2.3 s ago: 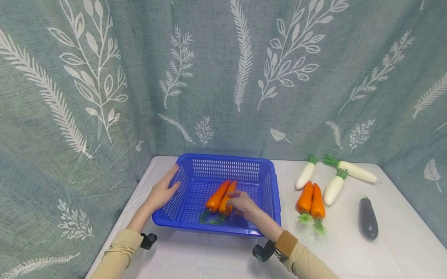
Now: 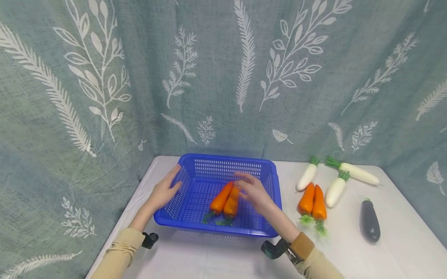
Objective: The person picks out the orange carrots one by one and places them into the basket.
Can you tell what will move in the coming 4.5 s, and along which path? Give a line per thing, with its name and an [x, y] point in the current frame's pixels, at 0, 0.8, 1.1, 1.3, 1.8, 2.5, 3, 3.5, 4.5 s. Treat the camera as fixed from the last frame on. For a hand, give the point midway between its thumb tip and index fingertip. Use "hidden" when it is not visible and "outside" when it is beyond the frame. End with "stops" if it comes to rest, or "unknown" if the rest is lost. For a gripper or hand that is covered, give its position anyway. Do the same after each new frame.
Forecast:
right hand: [226, 177] [242, 173] [251, 173] [260, 173] [275, 176] [302, 181] [314, 185] [311, 191] [303, 199]

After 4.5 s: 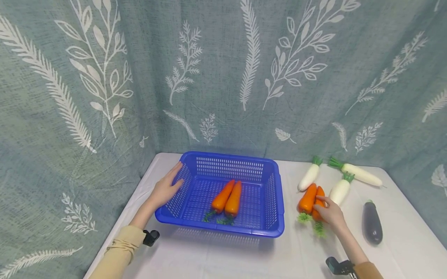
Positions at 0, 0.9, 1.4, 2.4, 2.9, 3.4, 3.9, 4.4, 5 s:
orange carrot with green leaves: [319, 205] [320, 205] [321, 205] [324, 203] [324, 195] [325, 189] [318, 190] [312, 187] [301, 185]
right hand: [305, 199] [305, 200] [304, 199] [309, 197] [310, 190] [311, 184] [303, 183] [298, 179] [289, 177]

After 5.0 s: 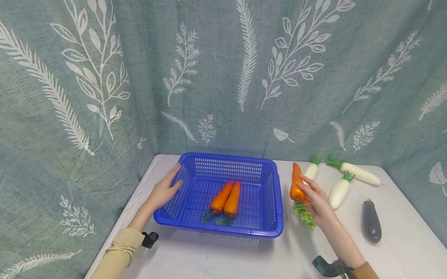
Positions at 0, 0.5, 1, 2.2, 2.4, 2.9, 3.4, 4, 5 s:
orange carrot with green leaves: [297, 184] [287, 181] [275, 178] [245, 177] [244, 179] [244, 191] [241, 199] [242, 201] [237, 202]
right hand: [287, 177] [278, 175] [267, 174] [237, 173] [236, 175] [234, 184] [231, 193] [231, 197] [231, 201]

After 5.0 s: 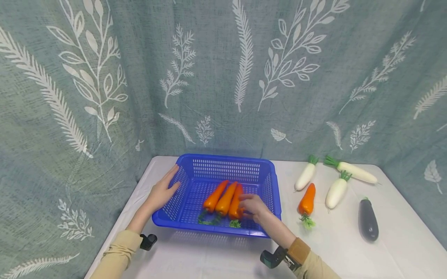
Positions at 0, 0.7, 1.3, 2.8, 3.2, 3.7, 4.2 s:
right hand: [230, 201] [229, 199] [229, 196] [243, 181] [255, 177] [274, 172] [295, 172]

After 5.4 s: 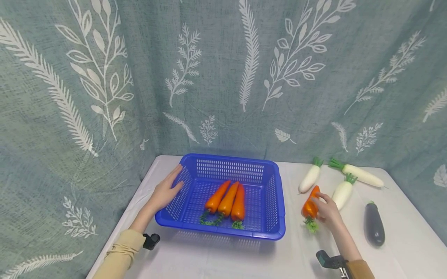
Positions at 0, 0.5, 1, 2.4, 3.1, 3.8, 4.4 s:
orange carrot with green leaves: [311, 203] [311, 202] [311, 202] [311, 203] [312, 199] [316, 188] [309, 188]
right hand: [303, 194] [297, 196] [296, 195] [297, 195] [300, 193] [303, 183] [297, 181]

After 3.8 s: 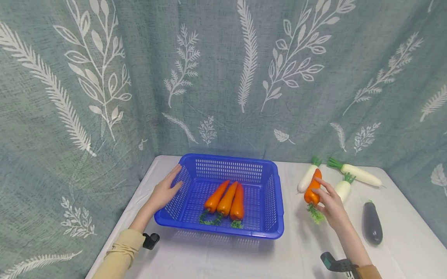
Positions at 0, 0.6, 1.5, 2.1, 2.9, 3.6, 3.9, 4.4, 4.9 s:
orange carrot with green leaves: [314, 188] [307, 187] [288, 183] [279, 179] [259, 182] [252, 181] [251, 182] [249, 193] [249, 200]
right hand: [301, 182] [295, 181] [280, 179] [270, 176] [250, 179] [244, 178] [243, 178] [240, 187] [238, 196]

